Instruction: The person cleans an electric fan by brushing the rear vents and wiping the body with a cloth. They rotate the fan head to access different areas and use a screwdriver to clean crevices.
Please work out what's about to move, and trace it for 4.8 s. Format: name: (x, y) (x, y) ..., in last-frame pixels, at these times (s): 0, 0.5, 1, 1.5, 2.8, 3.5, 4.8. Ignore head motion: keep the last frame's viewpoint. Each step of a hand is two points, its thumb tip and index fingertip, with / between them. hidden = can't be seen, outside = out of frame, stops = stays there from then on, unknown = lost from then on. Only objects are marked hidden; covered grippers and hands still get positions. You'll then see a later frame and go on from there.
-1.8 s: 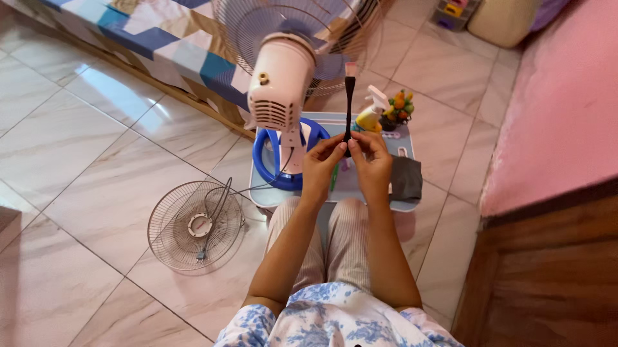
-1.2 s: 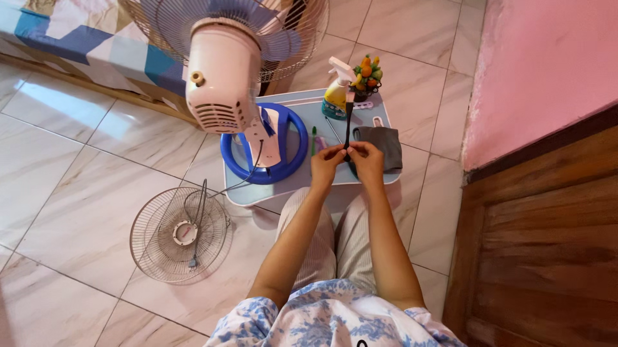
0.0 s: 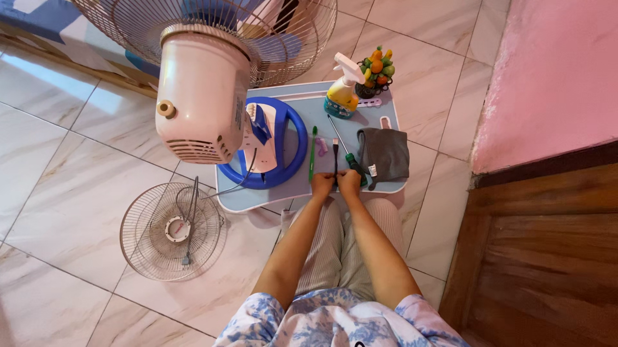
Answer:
green toothbrush: (313, 153) (313, 153) (315, 151) (324, 125) (247, 62) (252, 66) (251, 65)
white and blue electric fan: (205, 92) (205, 92) (205, 92) (205, 92) (201, 94) (196, 94) (192, 101)
left hand: (337, 172)/(336, 167) (314, 161)/(313, 160) (315, 163)/(314, 160) (320, 150)/(321, 142) (228, 157)/(144, 138) (224, 159)/(142, 140) (220, 164)/(130, 145)
right hand: (335, 170)/(337, 168) (324, 160)/(324, 160) (312, 162)/(313, 157) (327, 153)/(326, 146) (273, 93)/(271, 79) stops

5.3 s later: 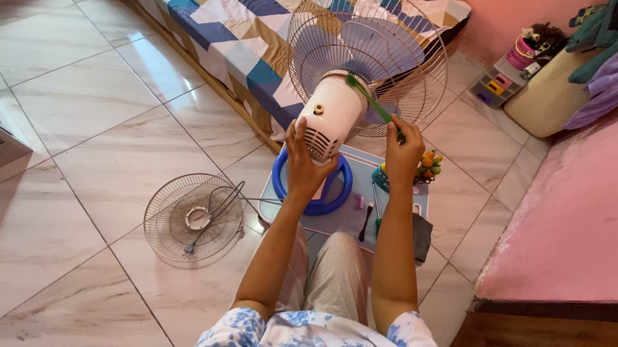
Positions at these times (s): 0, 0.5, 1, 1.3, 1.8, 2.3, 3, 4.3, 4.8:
green toothbrush: (375, 105) (379, 112) (380, 123) (376, 117) (372, 116) (370, 124) (369, 130) (369, 118) (368, 117)
left hand: (337, 155)/(301, 117) (335, 155)/(299, 116) (334, 154)/(300, 116) (335, 155)/(299, 116) (339, 155)/(299, 117) (333, 148)/(300, 118) (312, 145)/(306, 120) stops
right hand: (391, 125)/(393, 116) (392, 131)/(396, 123) (391, 143)/(395, 135) (386, 137)/(390, 130) (379, 138)/(384, 132) (373, 149)/(374, 142) (367, 152)/(368, 146) (371, 148)/(372, 139) (370, 141)/(376, 123)

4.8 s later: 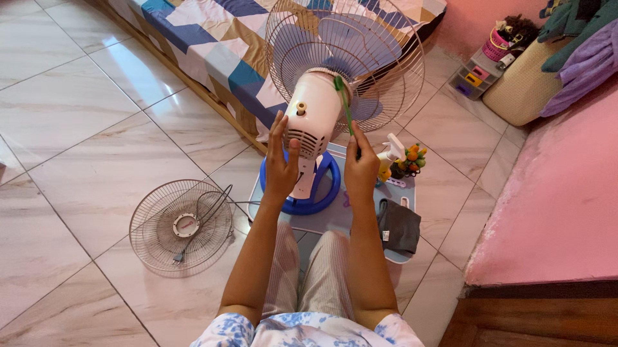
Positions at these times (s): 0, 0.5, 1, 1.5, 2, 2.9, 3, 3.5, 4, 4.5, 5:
green toothbrush: (348, 114) (337, 105) (342, 100) (354, 104) (357, 108) (352, 109) (356, 112) (345, 107) (346, 97) (363, 97) (338, 141)
left hand: (294, 140)/(285, 117) (305, 144)/(286, 118) (308, 146)/(286, 118) (308, 147)/(287, 118) (307, 146)/(285, 117) (306, 146)/(285, 117) (306, 146)/(285, 117) (306, 146)/(285, 117) (306, 148)/(286, 119) (328, 157)/(289, 120) (302, 147)/(282, 122)
right hand: (351, 138)/(356, 120) (344, 129)/(344, 112) (353, 116)/(355, 108) (367, 120)/(368, 110) (370, 125)/(373, 116) (359, 128)/(362, 118) (366, 134)/(367, 125) (353, 128)/(356, 117) (358, 116)/(360, 107) (380, 109)/(382, 101) (350, 159)/(353, 151)

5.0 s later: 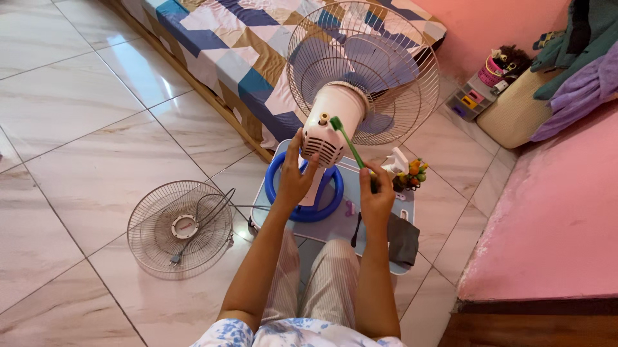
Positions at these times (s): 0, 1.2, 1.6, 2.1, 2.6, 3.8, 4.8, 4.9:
green toothbrush: (352, 150) (353, 138) (355, 139) (351, 166) (347, 175) (340, 162) (346, 160) (349, 162)
left hand: (317, 154)/(299, 129) (300, 153)/(301, 131) (297, 151)/(302, 130) (295, 149)/(303, 129) (295, 152)/(303, 132) (274, 148)/(305, 135) stops
right hand: (364, 168)/(367, 160) (365, 152)/(369, 146) (363, 155)/(369, 149) (360, 185)/(361, 180) (349, 188)/(353, 184) (353, 178)/(360, 172) (359, 174)/(364, 167) (363, 175)/(370, 169)

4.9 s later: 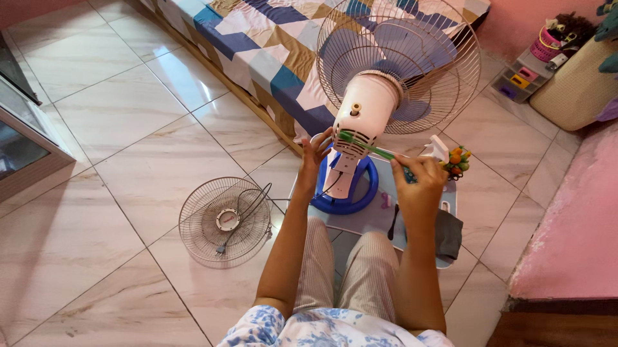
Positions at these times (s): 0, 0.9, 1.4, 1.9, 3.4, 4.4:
green toothbrush: (376, 150) (368, 153) (368, 155) (366, 160) (390, 165) (430, 144)
left hand: (303, 139)/(331, 129) (304, 139)/(331, 128) (303, 138)/(331, 127) (303, 139)/(332, 128) (304, 141)/(329, 129) (327, 117)/(339, 107)
right hand: (391, 163)/(398, 156) (384, 164)/(390, 159) (384, 167)/(390, 162) (382, 170)/(387, 165) (407, 177)/(413, 170) (401, 156)/(399, 148)

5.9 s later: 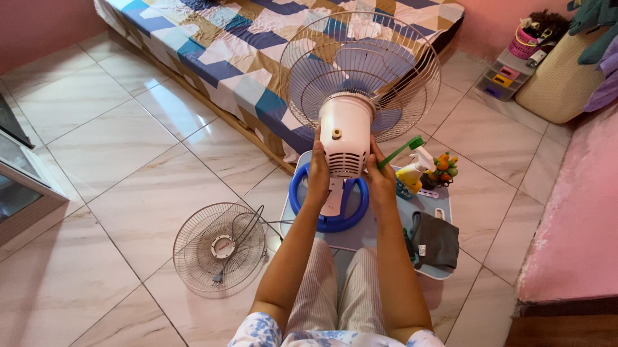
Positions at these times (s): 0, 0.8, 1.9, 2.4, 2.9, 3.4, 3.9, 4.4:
green toothbrush: (397, 153) (418, 148) (430, 158) (422, 151) (372, 161) (366, 177) (362, 179) (352, 173)
white and blue electric fan: (345, 130) (351, 134) (356, 134) (356, 133) (354, 134) (358, 130) stops
left hand: (316, 142)/(319, 126) (332, 153)/(326, 134) (339, 148)/(332, 129) (336, 146)/(331, 126) (316, 158)/(329, 143) (318, 168)/(335, 154) stops
right hand: (372, 154)/(371, 139) (388, 149)/(380, 135) (393, 153)/(384, 138) (395, 158)/(390, 149) (386, 190)/(391, 187) (382, 198)/(383, 189) (376, 195)/(377, 186) (362, 195)/(365, 189)

